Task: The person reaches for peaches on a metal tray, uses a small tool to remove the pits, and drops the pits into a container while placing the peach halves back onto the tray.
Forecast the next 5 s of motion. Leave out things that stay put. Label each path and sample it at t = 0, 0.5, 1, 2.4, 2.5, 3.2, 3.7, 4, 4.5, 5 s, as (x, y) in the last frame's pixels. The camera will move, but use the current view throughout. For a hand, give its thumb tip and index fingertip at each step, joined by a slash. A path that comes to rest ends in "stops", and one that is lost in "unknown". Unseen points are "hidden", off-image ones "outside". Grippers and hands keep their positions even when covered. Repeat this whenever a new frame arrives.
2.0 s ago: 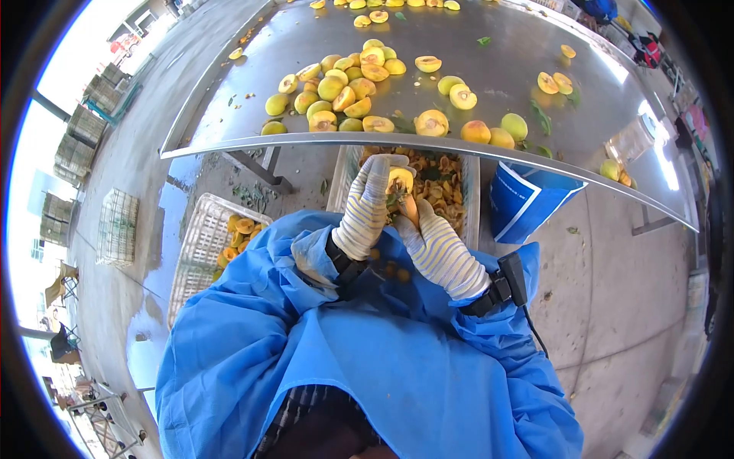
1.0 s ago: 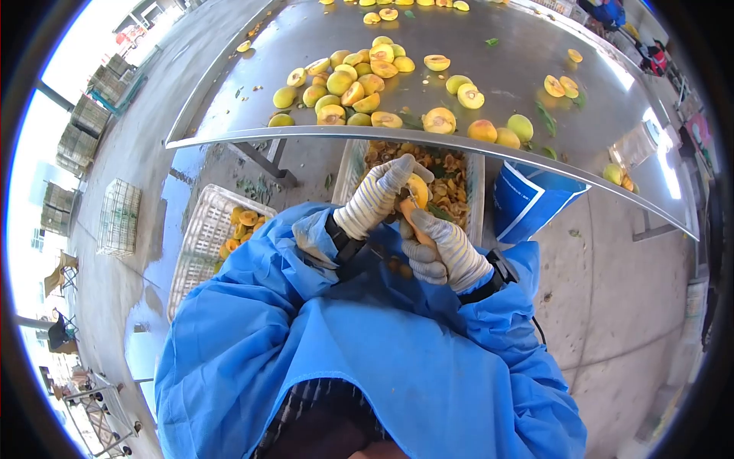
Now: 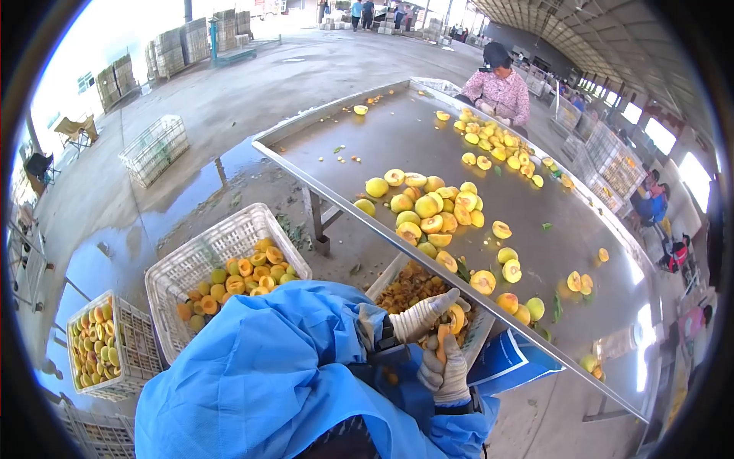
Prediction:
pitting tool with wooden handle: (444, 335) (453, 330) (467, 336) (450, 327) (451, 324) (470, 321) (440, 335) (448, 342) (441, 341) (457, 324)
yellow peach half: (454, 317) (443, 313) (434, 307) hidden hidden hidden hidden hidden hidden hidden
yellow-orange peach half: (408, 233) (408, 233) (408, 233) (408, 233) (408, 233) (408, 233) (408, 233) (408, 233) (421, 258) (436, 291)
thin peach slice with pit: hidden (454, 310) (471, 319) (453, 311) (452, 308) (476, 309) hidden hidden hidden hidden
left hand: (454, 292)/(467, 310) (441, 285)/(455, 304) (435, 317)/(448, 297) (342, 258)/(352, 233) (403, 294)/(426, 262) (425, 309)/(441, 296) (446, 317)/(448, 311) (444, 287)/(456, 280) (427, 242)/(416, 224) (438, 274)/(446, 279)
right hand: (454, 334)/(435, 346) (464, 332)/(441, 339) (459, 343)/(481, 322) (447, 335)/(459, 315) (449, 332)/(457, 312) (469, 327)/(480, 311) (437, 344)/(461, 316) (446, 349)/(467, 322) (434, 348)/(456, 326) (451, 336)/(457, 318)

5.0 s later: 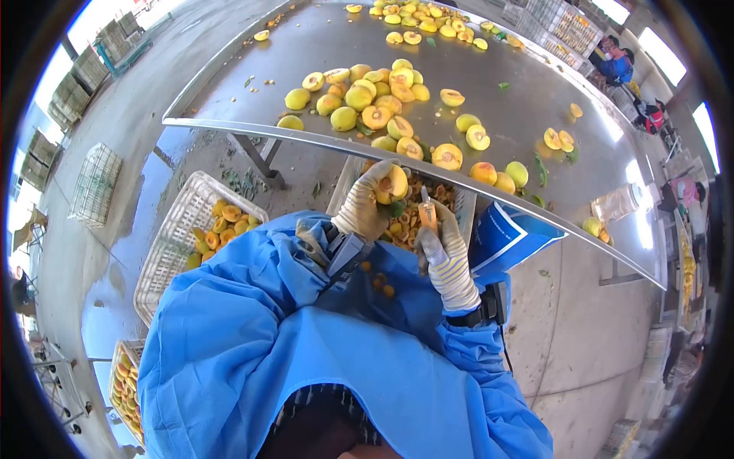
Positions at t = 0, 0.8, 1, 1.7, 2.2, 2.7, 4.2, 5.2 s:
pitting tool with wooden handle: (428, 215) (405, 234) (405, 232) (410, 229) (413, 229) (439, 233) (415, 228) (413, 232)
yellow-orange peach half: (391, 184) (399, 214) (402, 215) (407, 208) (414, 207) hidden hidden hidden
yellow-green peach half: (343, 118) (343, 118) (343, 118) (343, 118) (343, 118) (343, 118) (408, 209) (411, 208)
left hand: (384, 163)/(397, 166) (403, 179)/(406, 215) (401, 174)/(410, 211) (403, 171)/(419, 198) (414, 169)/(428, 193) (295, 179)/(291, 176) (406, 176)/(423, 190) (414, 180)/(430, 198)
right hand: (424, 230)/(426, 207) (401, 249)/(416, 243) (398, 245)/(414, 241) (397, 246)/(398, 241) (422, 233)/(405, 247) (436, 242)/(446, 225) (408, 241)/(421, 233) (428, 230)/(408, 249)

